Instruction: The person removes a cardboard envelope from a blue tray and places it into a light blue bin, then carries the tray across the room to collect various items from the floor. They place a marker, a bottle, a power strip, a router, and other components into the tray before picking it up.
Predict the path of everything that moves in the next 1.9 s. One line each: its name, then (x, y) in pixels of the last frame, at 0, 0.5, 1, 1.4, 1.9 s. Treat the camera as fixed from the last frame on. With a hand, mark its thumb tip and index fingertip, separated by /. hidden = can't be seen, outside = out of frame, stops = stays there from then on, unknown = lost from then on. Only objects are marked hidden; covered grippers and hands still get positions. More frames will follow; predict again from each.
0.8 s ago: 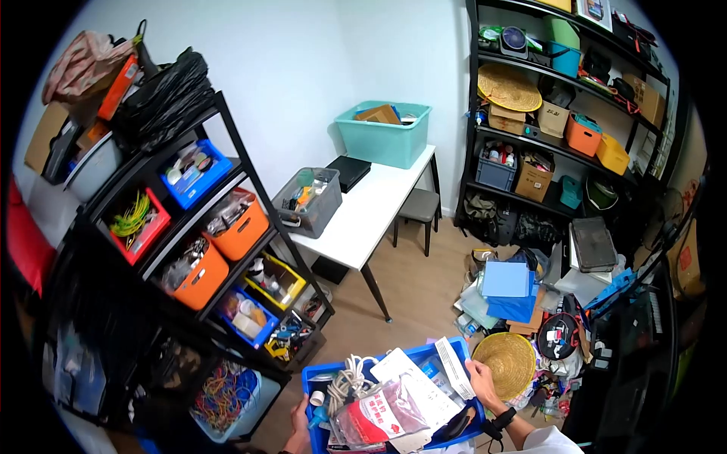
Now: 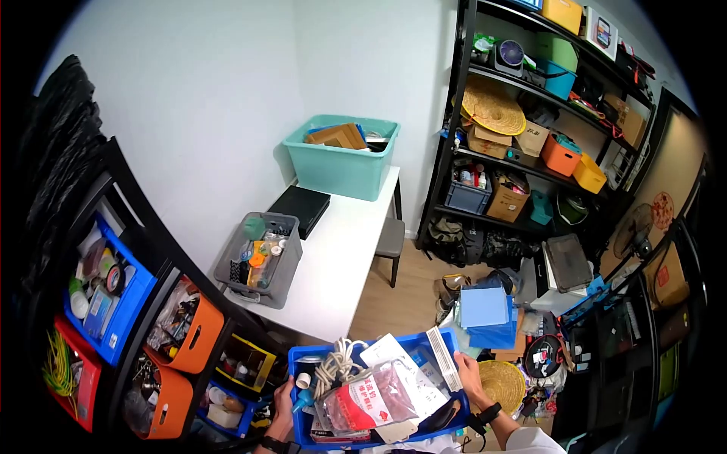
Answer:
blue tray filled with items: (377, 392) (397, 305) (386, 258) (365, 238) (353, 233)
left hand: (289, 375)/(301, 381) (318, 306)/(328, 311) (318, 269)/(328, 273) (312, 261)/(322, 264) (315, 264)/(323, 264)
right hand: (457, 350)/(449, 361) (450, 265)/(449, 277) (421, 217)/(425, 230) (391, 199)/(396, 209) (363, 198)/(369, 204)

